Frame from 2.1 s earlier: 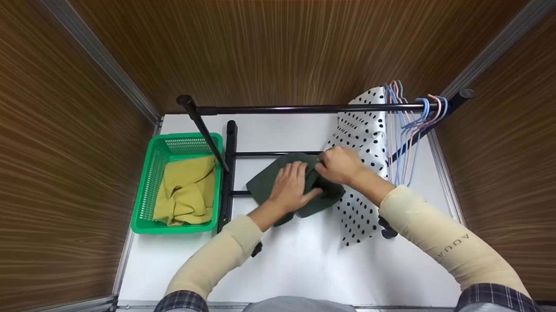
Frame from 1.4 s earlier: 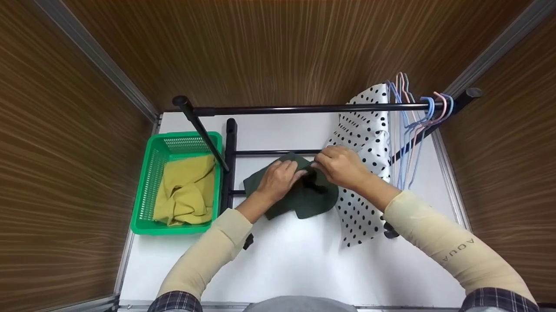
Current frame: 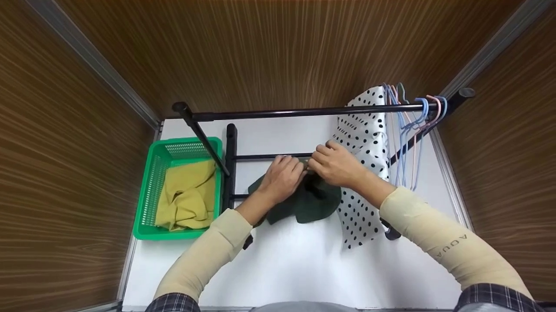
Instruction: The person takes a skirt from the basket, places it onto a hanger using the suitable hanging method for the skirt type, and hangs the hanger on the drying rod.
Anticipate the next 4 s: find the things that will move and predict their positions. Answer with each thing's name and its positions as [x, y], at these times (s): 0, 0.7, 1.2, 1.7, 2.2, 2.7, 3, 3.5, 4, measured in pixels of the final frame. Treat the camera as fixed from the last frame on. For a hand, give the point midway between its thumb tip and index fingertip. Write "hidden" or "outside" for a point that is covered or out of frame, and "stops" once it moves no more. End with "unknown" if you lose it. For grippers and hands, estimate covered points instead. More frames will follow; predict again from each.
right hand: [316, 163] [323, 157] [327, 156] [320, 163] [321, 165] stops

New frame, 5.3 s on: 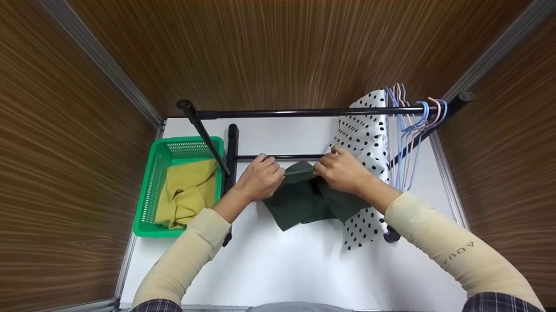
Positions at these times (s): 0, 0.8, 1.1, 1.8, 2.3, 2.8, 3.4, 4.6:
dark green skirt: [311, 197] [312, 196] [311, 196] [311, 194] [306, 192] [299, 200] [307, 203] [304, 207]
left hand: [287, 172] [278, 172] [273, 172] [274, 162] [281, 151] [303, 162] [310, 169] [309, 173]
right hand: [322, 168] [326, 167] [331, 167] [337, 171] [334, 174] [320, 173] [315, 170] [320, 176]

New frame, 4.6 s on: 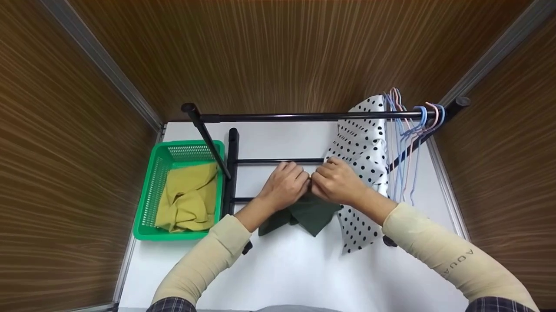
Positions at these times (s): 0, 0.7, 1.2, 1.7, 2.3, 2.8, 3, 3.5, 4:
left hand: [310, 176] [305, 177] [301, 177] [298, 178] [295, 180] [293, 181] [290, 181] [285, 183] [280, 184]
right hand: [321, 179] [321, 177] [321, 175] [325, 173] [327, 172] [327, 172] stops

